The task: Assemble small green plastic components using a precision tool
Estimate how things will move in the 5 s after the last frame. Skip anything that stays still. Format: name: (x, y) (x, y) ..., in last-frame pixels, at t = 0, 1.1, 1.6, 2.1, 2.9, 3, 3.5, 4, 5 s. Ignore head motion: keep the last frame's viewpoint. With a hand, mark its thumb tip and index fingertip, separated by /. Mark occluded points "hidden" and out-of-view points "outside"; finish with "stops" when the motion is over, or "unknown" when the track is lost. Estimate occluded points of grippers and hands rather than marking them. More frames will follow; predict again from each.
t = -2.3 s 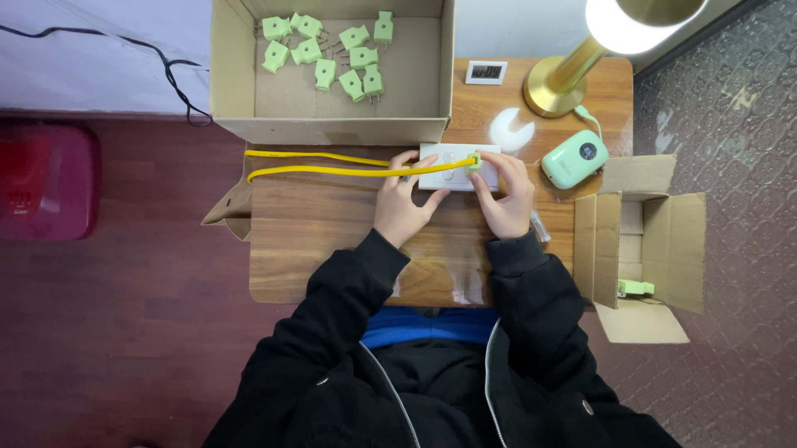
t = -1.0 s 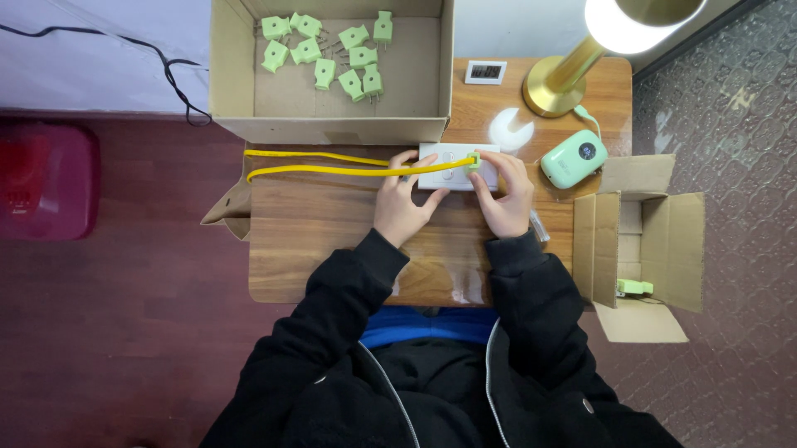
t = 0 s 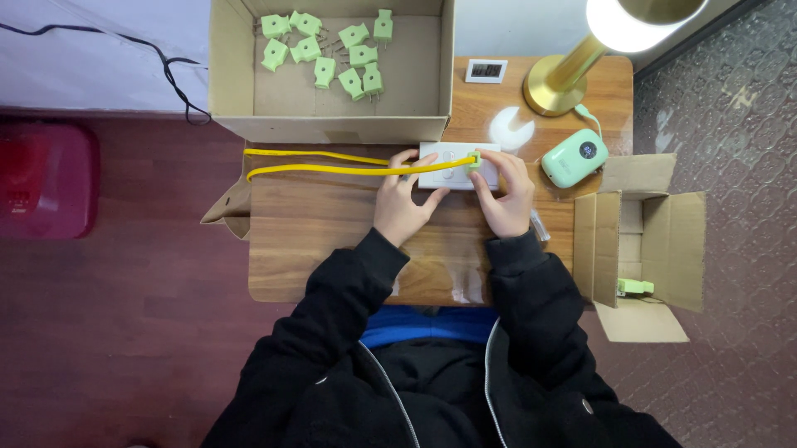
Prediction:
left hand: (448, 190)/(435, 155) (447, 189)/(436, 154) (447, 189)/(436, 154) (447, 189)/(436, 154) (448, 189)/(435, 154) (448, 189)/(435, 154) (447, 190)/(435, 155) (449, 190)/(436, 155) (450, 190)/(451, 161)

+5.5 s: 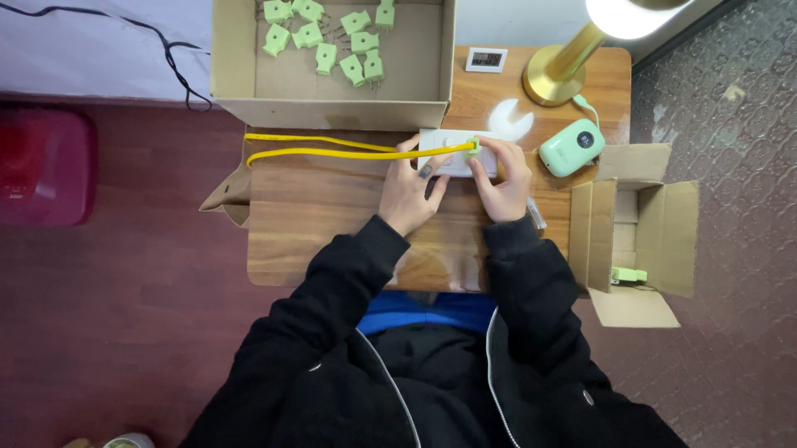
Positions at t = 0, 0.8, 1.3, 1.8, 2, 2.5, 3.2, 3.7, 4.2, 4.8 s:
green plug on yellow cable: (473, 147) (471, 147) (472, 149) (474, 147) (473, 149) (474, 151) (455, 230) (446, 222) stops
clear-handled screwdriver: (536, 213) (536, 213) (536, 213) (536, 213) (536, 213) (536, 213) (536, 213) (521, 187) (533, 196) (470, 201)
left hand: (447, 176)/(452, 151) (444, 175)/(453, 153) (445, 177)/(436, 137) (445, 173)/(433, 133) (446, 172)/(433, 132) (443, 174)/(431, 134) (452, 236)/(453, 226) (453, 231)/(446, 212) stops
right hand: (470, 157)/(477, 138) (468, 157)/(476, 137) (470, 156)/(469, 130) (470, 154)/(465, 134) (470, 154)/(466, 135) (474, 155)/(471, 132) (454, 231)/(450, 213) (518, 207)/(533, 195) (532, 200)/(547, 206) (462, 208)/(478, 204)

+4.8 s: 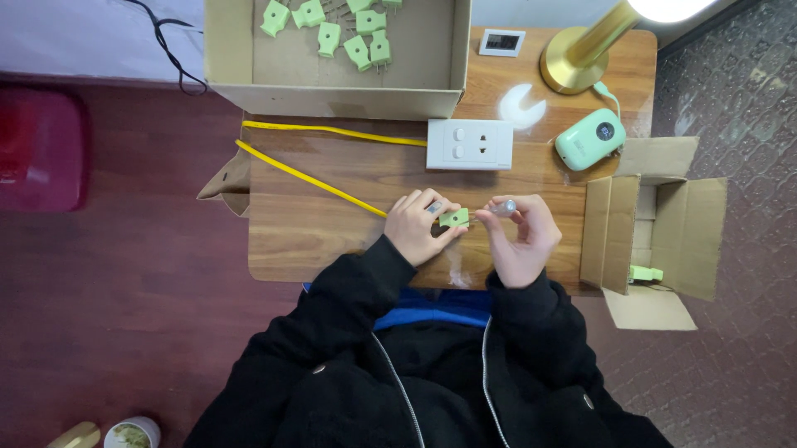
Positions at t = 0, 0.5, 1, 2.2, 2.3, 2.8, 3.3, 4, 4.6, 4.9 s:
clear-handled screwdriver: (494, 209) (486, 203) (472, 214) (482, 207) (477, 204) (478, 208) (480, 213) (484, 209) (481, 213) (485, 222)
right hand: (476, 208)/(494, 203) (470, 199)/(488, 199) (465, 215)/(459, 211) (478, 210)/(462, 202) (475, 213)/(460, 192) (480, 211)/(464, 199) (477, 215)/(465, 207) (490, 208)/(472, 193) (485, 211)/(469, 202) (465, 230)/(487, 218)

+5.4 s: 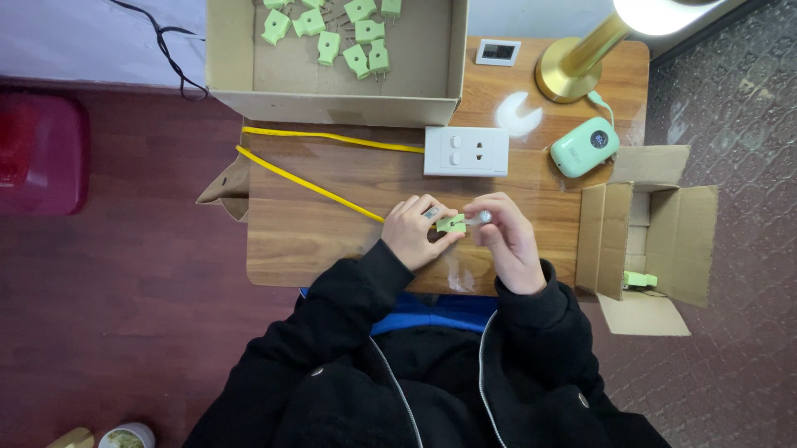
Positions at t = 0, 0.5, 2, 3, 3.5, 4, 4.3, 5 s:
clear-handled screwdriver: (473, 219) (471, 221) (470, 223) (537, 189) stops
left hand: (460, 235)/(452, 217) (461, 235)/(452, 216) (461, 235)/(451, 218) (461, 236)/(454, 215) (455, 232)/(457, 210) (461, 225)/(459, 203) (453, 241)/(458, 217) (436, 230)/(430, 229)
right hand: (484, 223)/(468, 205) (478, 219)/(464, 210) (470, 225)/(462, 209) (538, 216)/(541, 213) (513, 217)/(507, 208) (494, 213)/(488, 206) (472, 228)/(471, 218) (458, 238)/(457, 216)

